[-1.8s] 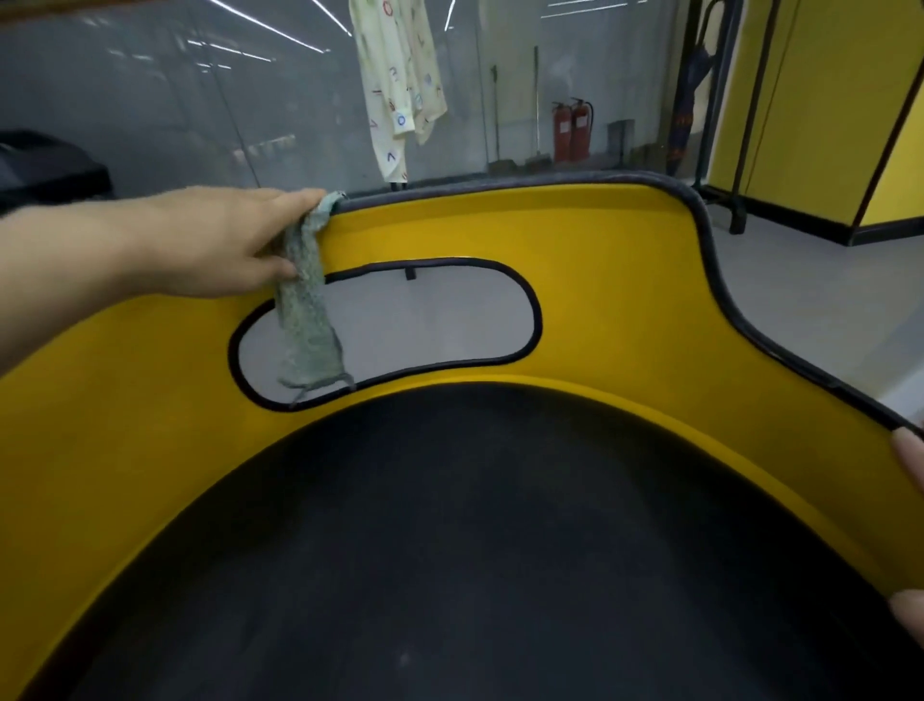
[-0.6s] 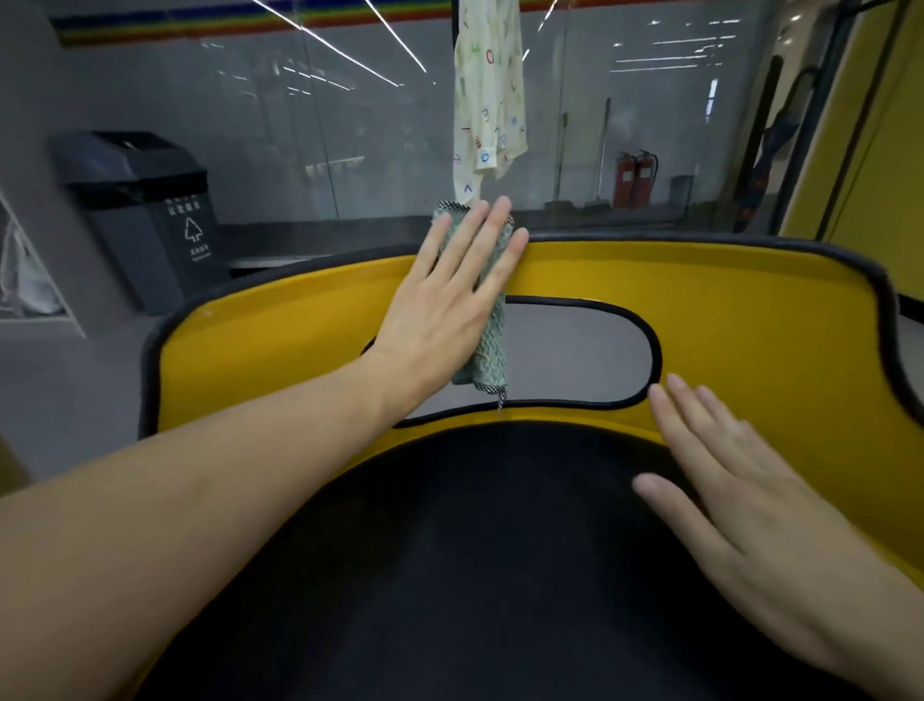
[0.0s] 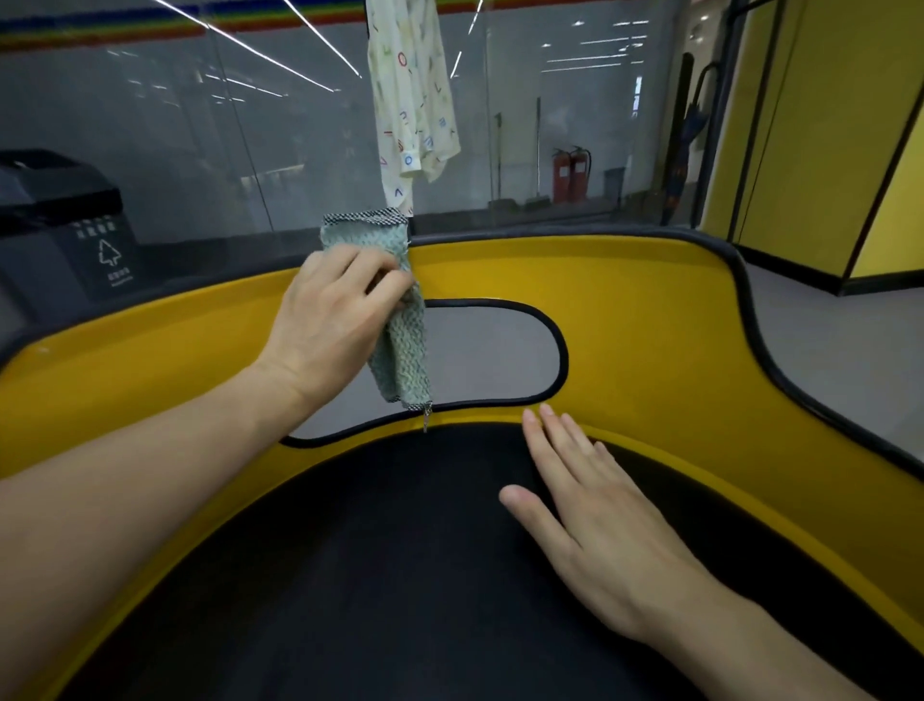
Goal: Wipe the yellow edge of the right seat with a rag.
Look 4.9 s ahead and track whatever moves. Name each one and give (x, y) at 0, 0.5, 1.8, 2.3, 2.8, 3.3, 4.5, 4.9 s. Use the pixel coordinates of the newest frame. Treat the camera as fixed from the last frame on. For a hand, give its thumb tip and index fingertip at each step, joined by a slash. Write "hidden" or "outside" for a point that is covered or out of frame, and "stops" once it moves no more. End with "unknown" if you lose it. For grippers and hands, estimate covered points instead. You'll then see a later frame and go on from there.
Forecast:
green cleaning rag: (396, 304) (494, 299) (386, 306) (324, 339) (297, 341) (115, 426) (156, 421) (110, 516)
left hand: (382, 287)/(388, 271) (518, 372)/(512, 295) (403, 359)/(380, 288) (308, 373)/(297, 299) (282, 405)/(270, 310) (119, 471)/(98, 352) (149, 478)/(143, 375) unknown
right hand: (507, 483)/(526, 399) (509, 478)/(526, 400) (507, 291)/(512, 206) (503, 281)/(509, 206) (492, 276)/(517, 217) (417, 308)/(435, 231) (217, 318)/(132, 266) (221, 311)/(129, 265)

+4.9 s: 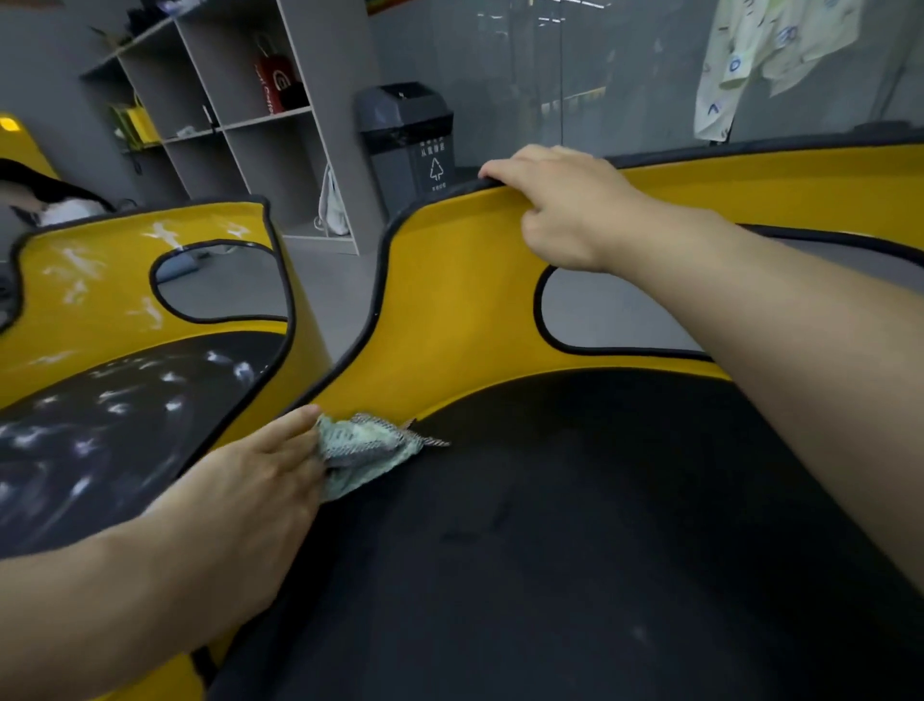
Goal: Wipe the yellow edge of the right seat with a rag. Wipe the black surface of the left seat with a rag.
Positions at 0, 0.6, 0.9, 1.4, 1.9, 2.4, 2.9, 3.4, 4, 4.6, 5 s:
green cleaning rag: (435, 345) (376, 434) (540, 468) outside outside outside outside outside hidden hidden hidden
right hand: (541, 203)/(485, 155) (553, 205)/(501, 156) (768, 420)/(710, 336) unknown

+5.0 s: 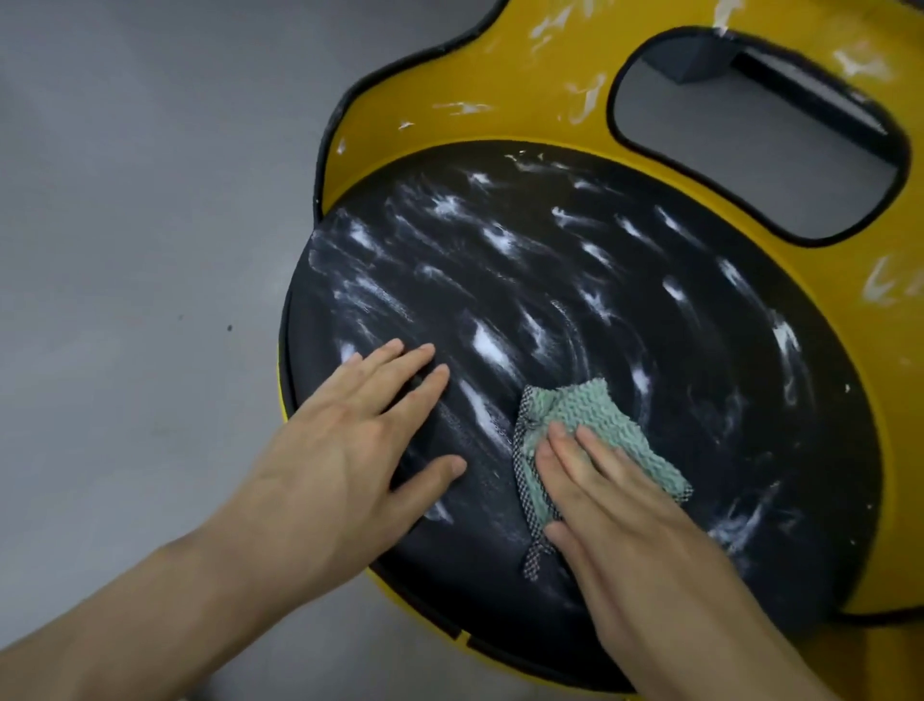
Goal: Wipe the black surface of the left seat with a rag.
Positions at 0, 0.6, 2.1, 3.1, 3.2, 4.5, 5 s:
green cleaning rag: (589, 451) (563, 370) (555, 426) (507, 354) (491, 306) (548, 417) (552, 425)
left hand: (470, 456)/(450, 359) (499, 490)/(487, 328) (504, 470)/(470, 313) (484, 477)/(433, 311) (485, 481)/(433, 311) (487, 478)/(447, 310) (494, 491)/(441, 315)
right hand: (548, 519)/(534, 450) (521, 399)/(519, 319) (515, 476)/(494, 432) (468, 389)/(458, 327) (458, 334)/(449, 278) (518, 452)/(480, 456) (509, 470)/(482, 386)

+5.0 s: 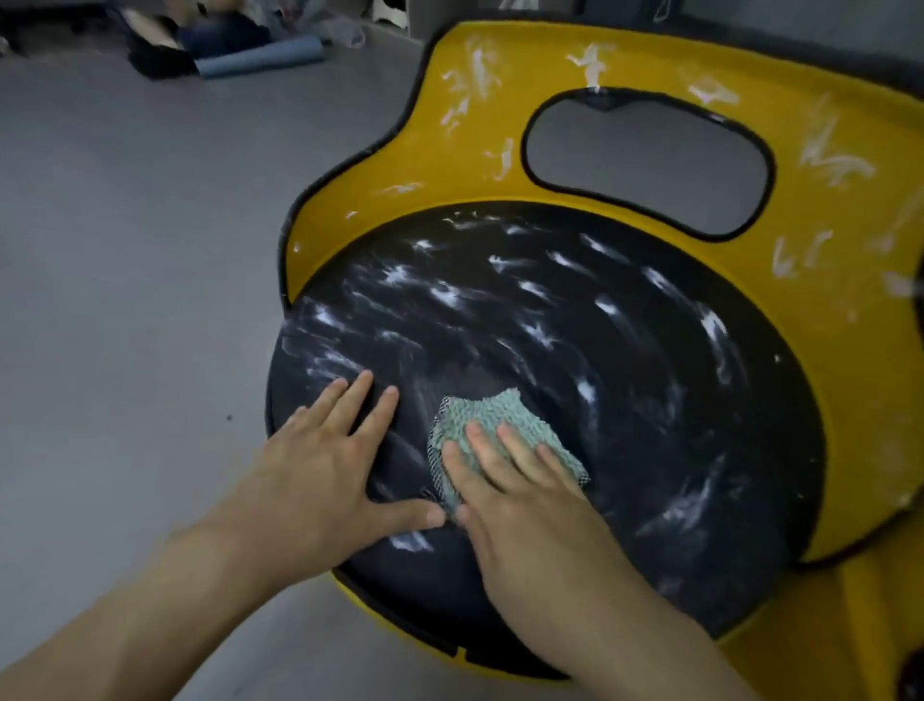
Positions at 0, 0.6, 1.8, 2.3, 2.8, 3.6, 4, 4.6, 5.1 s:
green cleaning rag: (497, 445) (473, 446) (483, 390) (452, 446) (434, 438) (443, 396) (453, 352) (428, 430) (437, 431)
left hand: (457, 512)/(396, 370) (419, 518)/(404, 366) (375, 455)/(445, 337) (371, 432)/(464, 329) (367, 434)/(461, 341) (356, 401)/(443, 312) (359, 403)/(440, 311) (373, 411)/(432, 315) (372, 407)/(431, 314)
right hand: (464, 491)/(439, 424) (430, 510)/(430, 457) (433, 454)/(449, 388) (378, 478)/(416, 442) (389, 470)/(426, 439) (392, 423)/(428, 401) (423, 374)/(452, 347) (364, 461)/(400, 444) (387, 458)/(422, 435)

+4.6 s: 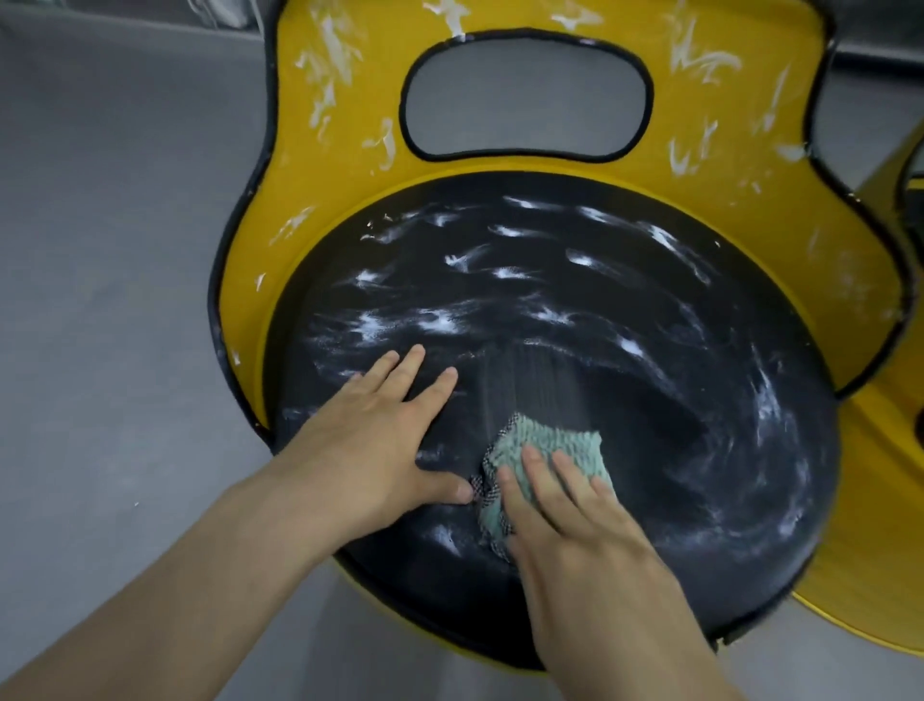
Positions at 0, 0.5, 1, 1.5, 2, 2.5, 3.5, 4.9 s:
green cleaning rag: (543, 471) (552, 466) (534, 437) (564, 399) (549, 351) (527, 364) (533, 382) (548, 338)
left hand: (484, 490)/(463, 353) (483, 487)/(462, 353) (484, 486)/(464, 350) (484, 491)/(463, 350) (485, 491)/(464, 350) (491, 488)/(469, 347) (488, 490)/(465, 345) (490, 477)/(480, 329)
right hand: (522, 547)/(510, 500) (539, 527)/(525, 477) (512, 488)/(507, 442) (553, 445)/(540, 395) (537, 377)/(535, 331) (513, 396)/(510, 353) (512, 420)/(511, 387) (539, 379)/(539, 337)

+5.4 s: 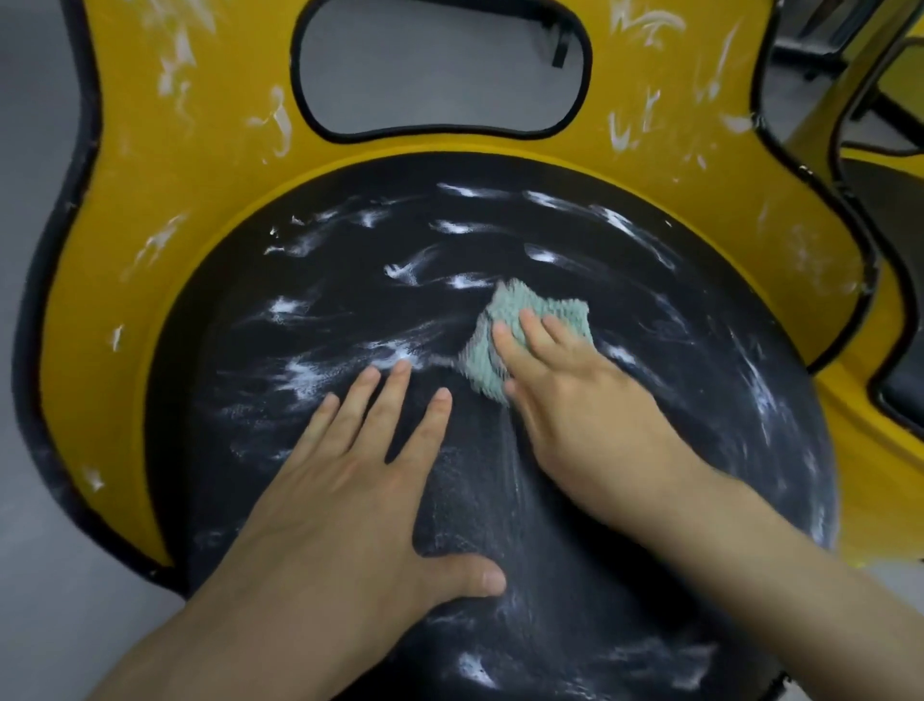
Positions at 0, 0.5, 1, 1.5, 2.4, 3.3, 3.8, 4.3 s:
green cleaning rag: (523, 334) (508, 304) (496, 335) (504, 373) (526, 485) (497, 506) (483, 529) (450, 453)
left hand: (514, 569)/(464, 368) (518, 575)/(466, 371) (521, 571)/(463, 367) (514, 555)/(448, 360) (493, 564)/(417, 374) (467, 594)/(374, 391) (438, 606)/(340, 398) (435, 600)/(340, 397)
right hand: (521, 376)/(512, 323) (500, 338)/(491, 282) (494, 369)/(471, 307) (502, 425)/(485, 364) (535, 569)/(506, 487) (495, 628)/(462, 544) (465, 623)/(444, 552) (457, 585)/(430, 472)

